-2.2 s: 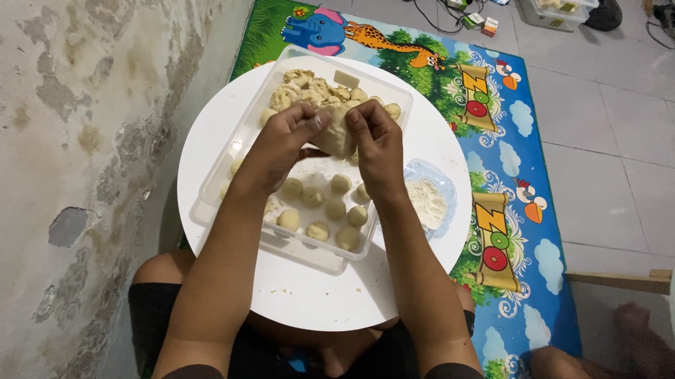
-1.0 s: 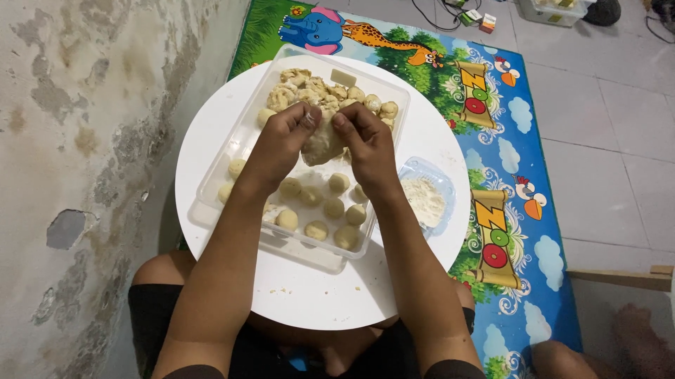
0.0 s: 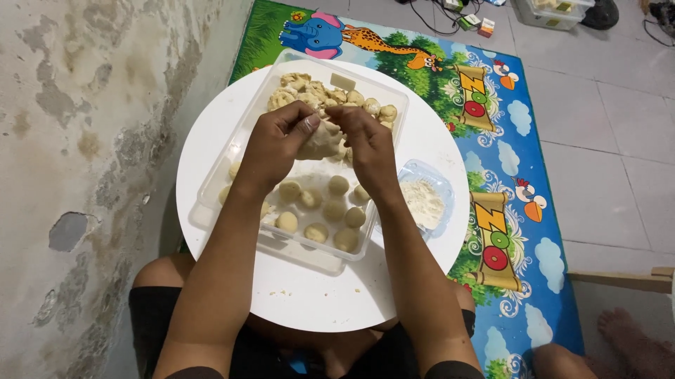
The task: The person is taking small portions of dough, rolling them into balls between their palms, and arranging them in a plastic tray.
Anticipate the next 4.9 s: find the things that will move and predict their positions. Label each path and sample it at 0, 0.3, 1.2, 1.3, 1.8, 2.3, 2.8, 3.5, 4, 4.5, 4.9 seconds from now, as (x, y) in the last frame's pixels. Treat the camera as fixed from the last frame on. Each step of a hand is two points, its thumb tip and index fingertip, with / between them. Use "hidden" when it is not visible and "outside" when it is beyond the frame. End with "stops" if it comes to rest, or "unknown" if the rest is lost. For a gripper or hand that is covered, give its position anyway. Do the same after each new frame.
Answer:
flattened piece of dough: (322, 138) (332, 139) (326, 140) (329, 130) (320, 135) (318, 133) (326, 125) (325, 135) (321, 146) (322, 141) (317, 147)
left hand: (317, 117)/(322, 130) (315, 116)/(324, 128) (319, 119)/(318, 129) (320, 122)/(318, 125) (326, 128)/(319, 126) (325, 139)/(319, 124) (316, 128)/(306, 140) (318, 126)/(318, 137) (319, 122)/(320, 125) (327, 129)/(323, 129) (326, 134)/(316, 139)
right hand: (347, 113)/(329, 110) (343, 116)/(340, 126) (339, 119)/(339, 133) (347, 112)/(345, 129) (332, 121)/(334, 133) (327, 129)/(328, 132) (336, 118)/(342, 125) (334, 121)/(335, 128) (321, 138)/(325, 135) (333, 126)/(333, 132) (324, 132)/(326, 135)

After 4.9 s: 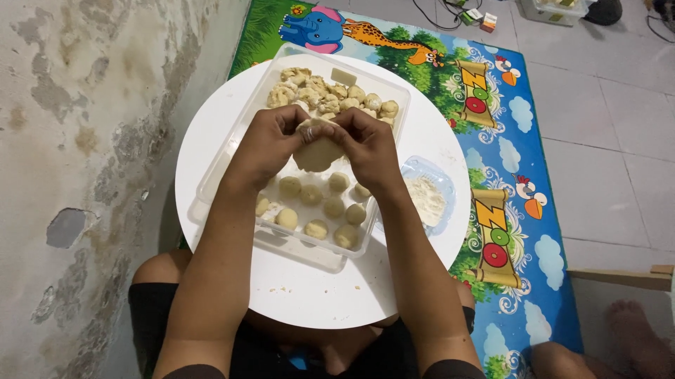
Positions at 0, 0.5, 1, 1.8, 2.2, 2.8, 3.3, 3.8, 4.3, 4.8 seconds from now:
flattened piece of dough: (317, 144) (318, 144) (324, 142) (322, 141) (329, 132) (327, 133) (330, 129) (323, 142) (319, 130) (324, 124)
left hand: (326, 132)/(316, 136) (316, 122)/(315, 139) (319, 120)/(322, 125) (318, 126)/(321, 133) (320, 114)/(317, 127) (329, 135)/(325, 126) (310, 116)/(317, 134) (317, 127)/(314, 140) (315, 123)/(305, 137) (322, 125)/(317, 122)
right hand: (324, 130)/(326, 132) (318, 140)/(320, 122) (326, 128)/(329, 125) (341, 117)/(334, 108) (341, 113)/(340, 119) (333, 119)/(334, 123) (342, 113)/(343, 120) (327, 129)/(333, 136) (327, 131)/(334, 102) (333, 124)/(343, 99)

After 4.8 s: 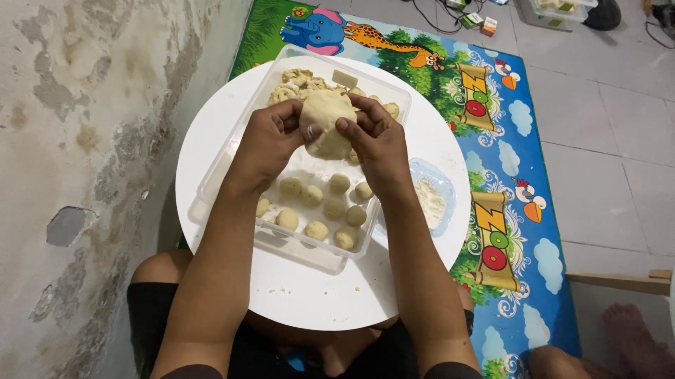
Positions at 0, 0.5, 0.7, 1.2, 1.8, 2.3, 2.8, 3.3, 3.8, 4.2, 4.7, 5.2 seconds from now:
flattened piece of dough: (327, 123) (323, 120) (323, 129) (320, 139) (321, 143) (323, 142) (325, 131) (323, 118) (317, 112) (325, 106) (323, 121) (323, 123)
left hand: (325, 124)/(320, 121) (314, 113)/(313, 114) (315, 113)/(316, 124) (316, 117)/(320, 129) (323, 121)/(327, 129) (324, 121)/(328, 128) (316, 113)/(316, 121) (308, 99)/(309, 89) (314, 113)/(307, 98) (317, 122)/(309, 90) (304, 106)/(309, 109) (310, 112)/(314, 113)
right hand: (337, 123)/(346, 98) (332, 128)/(339, 108) (331, 133)/(333, 116) (332, 128)/(331, 133) (324, 142)/(332, 137) (335, 121)/(332, 124) (338, 123)/(343, 132) (338, 121)/(342, 119) (333, 120)/(330, 133) (343, 117)/(346, 130) (342, 116)/(341, 140) (344, 122)/(344, 142)

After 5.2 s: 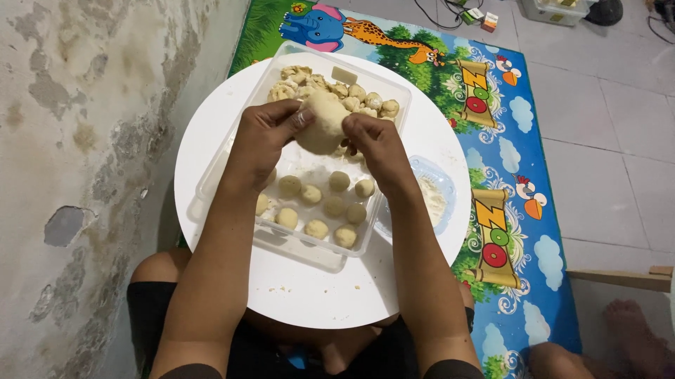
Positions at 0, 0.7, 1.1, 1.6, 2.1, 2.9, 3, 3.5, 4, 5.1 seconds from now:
flattened piece of dough: (322, 123) (316, 134) (320, 138) (321, 138) (321, 145) (324, 143) (323, 141) (327, 142) (310, 132) (296, 114)
left hand: (308, 112)/(312, 112) (308, 112)/(312, 117) (312, 113)/(318, 119) (321, 123)/(322, 121) (318, 127)/(318, 122) (323, 124)/(327, 122) (323, 125)/(327, 123) (323, 130)/(327, 132) (302, 107)/(307, 114) (276, 95)/(295, 84)
right hand: (343, 122)/(343, 142) (335, 128)/(335, 138) (333, 128)/(338, 144) (332, 126)/(330, 131) (330, 134)/(332, 129) (329, 138)/(333, 133) (326, 141)/(332, 133) (339, 123)/(338, 127) (329, 131)/(327, 130) (335, 119)/(331, 110)

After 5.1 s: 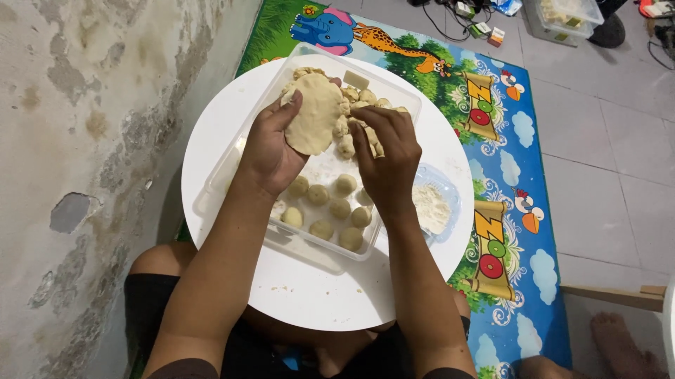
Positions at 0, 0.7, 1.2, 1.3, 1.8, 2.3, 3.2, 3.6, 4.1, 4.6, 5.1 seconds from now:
flattened piece of dough: (313, 113) (338, 128) (338, 127) (340, 129) (338, 134) (337, 141) (340, 142) (334, 130) (332, 130) (336, 134) (338, 145)
left hand: (296, 92)/(314, 82) (316, 100)/(339, 104) (318, 100)/(332, 111) (324, 105)/(335, 111) (324, 113)/(331, 116) (347, 121)/(341, 119) (348, 128)/(347, 129) (335, 109)/(333, 105) (324, 113)/(324, 109) (338, 116)/(336, 115) (340, 121)/(343, 127)
right hand: (354, 120)/(351, 111) (355, 119)/(352, 120) (355, 120)/(353, 122) (354, 120)/(353, 122) (353, 125)/(354, 128) (345, 127)/(348, 131) (369, 114)/(354, 123) (349, 124)/(354, 130) (344, 131)/(349, 122) stops

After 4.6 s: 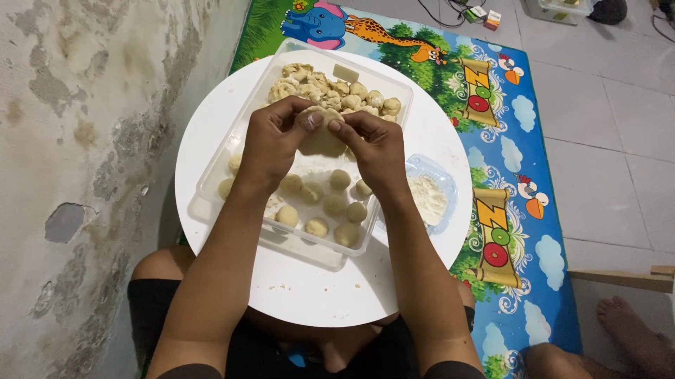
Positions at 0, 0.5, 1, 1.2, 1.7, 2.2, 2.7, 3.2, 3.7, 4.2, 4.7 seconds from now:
flattened piece of dough: (322, 132) (325, 143) (320, 148) (324, 138) (318, 144) (315, 136) (319, 127) (321, 125) (318, 113) (321, 117) (342, 98)
left hand: (322, 113)/(320, 113) (325, 118)/(328, 124) (317, 118)/(327, 126) (321, 117)/(324, 125) (316, 114)/(320, 121) (310, 109)/(314, 121) (309, 104)/(313, 113) (313, 110)/(312, 110) (316, 109)/(310, 101) (312, 112)/(309, 101) (278, 90)/(318, 121)
right hand: (331, 128)/(333, 126) (334, 124)/(333, 123) (329, 132)/(331, 128) (334, 126)/(336, 127) (325, 137)/(327, 134) (327, 131)/(330, 108) (333, 126)/(336, 132) (323, 132)/(326, 121) (323, 128)/(323, 114) (321, 142)/(328, 124) (341, 113)/(352, 113)

